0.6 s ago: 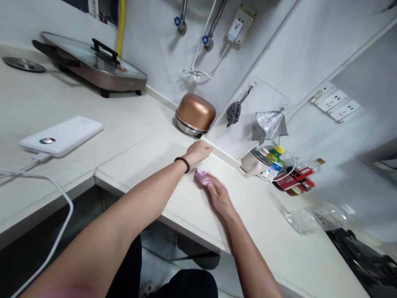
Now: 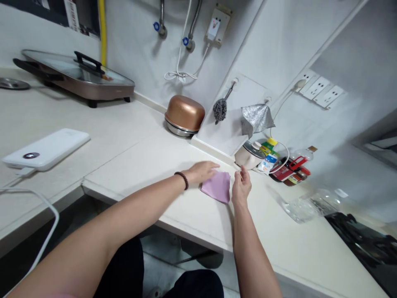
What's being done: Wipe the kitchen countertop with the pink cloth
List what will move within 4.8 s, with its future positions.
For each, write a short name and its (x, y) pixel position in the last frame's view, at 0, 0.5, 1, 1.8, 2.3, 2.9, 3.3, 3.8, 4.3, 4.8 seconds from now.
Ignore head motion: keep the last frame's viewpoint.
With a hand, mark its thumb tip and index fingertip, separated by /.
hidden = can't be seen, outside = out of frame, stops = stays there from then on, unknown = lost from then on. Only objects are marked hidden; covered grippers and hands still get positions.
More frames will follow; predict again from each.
pink cloth: (216, 186) (187, 155) (196, 172) (158, 153) (154, 150) (179, 163) (162, 154) (179, 155) (147, 141) (141, 153)
left hand: (215, 173)/(218, 170) (196, 166)/(191, 157) (206, 172)/(204, 165) (173, 151)/(174, 146) (167, 151)/(164, 143) (190, 169)/(190, 158) (179, 158)/(174, 146) (191, 161)/(192, 153) (162, 143)/(157, 134) (159, 155)/(154, 144)
right hand: (238, 173)/(242, 166) (234, 174)/(234, 168) (233, 174)/(230, 169) (229, 174)/(227, 170) (228, 175)/(225, 171) (224, 175)/(221, 172) (224, 175)/(221, 172) (222, 175)/(219, 173) (218, 175)/(216, 173) (221, 176)/(218, 173)

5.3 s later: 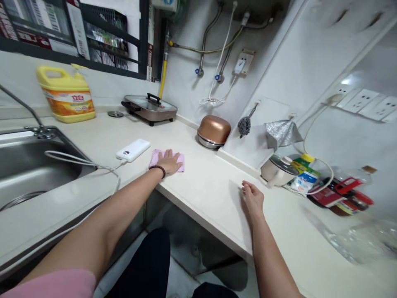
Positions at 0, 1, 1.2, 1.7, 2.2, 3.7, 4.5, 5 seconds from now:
pink cloth: (167, 161) (177, 178) (194, 179) (205, 174) (199, 169) (205, 181) (205, 175) (208, 174)
clear plastic bottle: (363, 243) (363, 243) (363, 243) (363, 243) (363, 243) (274, 183) (310, 213) (339, 229)
left hand: (181, 163)/(178, 154) (193, 184)/(192, 171) (209, 186)/(207, 173) (219, 179)/(218, 170) (213, 172)/(209, 162) (220, 187)/(215, 174) (218, 181)/(213, 165) (219, 179)/(216, 174)
right hand: (245, 184)/(242, 183) (245, 184)/(241, 182) (245, 184)/(241, 182) (246, 184)/(242, 182) (303, 196)/(329, 204) (267, 193)/(280, 182) (304, 208)/(328, 212) (332, 247)/(336, 246)

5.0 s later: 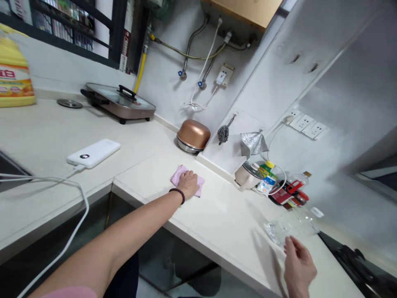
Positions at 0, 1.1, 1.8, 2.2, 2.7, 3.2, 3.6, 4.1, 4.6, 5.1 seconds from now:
pink cloth: (187, 180) (232, 204) (167, 153) (170, 155) (196, 170) (180, 156) (169, 156) (154, 167) (138, 182) (185, 177)
left hand: (199, 186)/(196, 180) (246, 228)/(248, 219) (178, 156)/(177, 151) (181, 159)/(179, 153) (205, 177)/(206, 171) (189, 160)/(188, 155) (181, 160)/(179, 153) (169, 171)/(166, 161) (157, 188)/(156, 174) (196, 186)/(195, 175)
right hand: (289, 242)/(291, 240) (260, 189)/(256, 188) (247, 185)/(243, 186) (240, 183)/(237, 185) (239, 185)/(237, 186) (235, 184)/(233, 186) (233, 185)/(231, 187) (232, 187)/(231, 189) (230, 187)/(228, 189) (227, 187)/(226, 190)

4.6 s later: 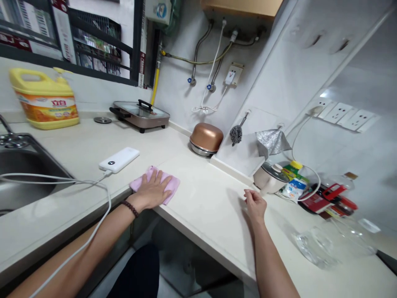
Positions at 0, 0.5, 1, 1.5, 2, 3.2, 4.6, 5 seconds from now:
pink cloth: (154, 185) (198, 180) (204, 171) (192, 170) (166, 166) (221, 206) (215, 201) (215, 176)
left hand: (171, 191)/(171, 178) (209, 189)/(209, 178) (214, 177)/(212, 169) (203, 176)/(202, 167) (180, 171)/(177, 161) (233, 222)/(234, 205) unknown
right hand: (246, 190)/(245, 193) (244, 191)/(243, 194) (240, 189)/(239, 193) (242, 192)/(241, 195) (241, 192)/(240, 196) (242, 192)/(241, 194) (215, 204)/(213, 192) (213, 178)/(215, 172)

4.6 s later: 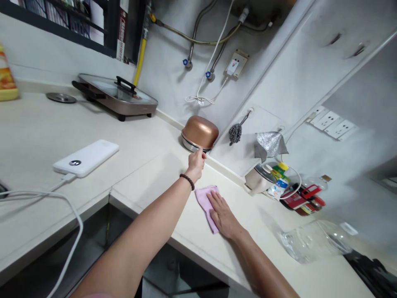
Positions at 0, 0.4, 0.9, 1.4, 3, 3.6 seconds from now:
pink cloth: (210, 205) (208, 176) (244, 200) (237, 200) (234, 230) (204, 230)
right hand: (210, 209)/(207, 195) (206, 178)/(208, 171) (243, 202)/(242, 195) (234, 202)/(235, 194) (229, 235)/(229, 217) (200, 247)/(198, 220)

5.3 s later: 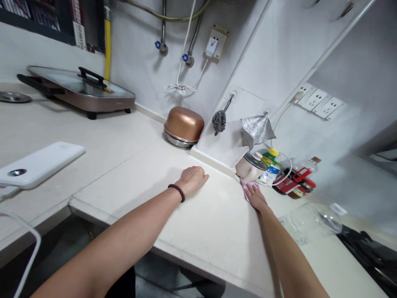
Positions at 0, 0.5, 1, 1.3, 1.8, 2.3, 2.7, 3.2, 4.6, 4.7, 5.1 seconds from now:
pink cloth: hidden (257, 226) (271, 260) (268, 240) (270, 212) (240, 218) (230, 233) stops

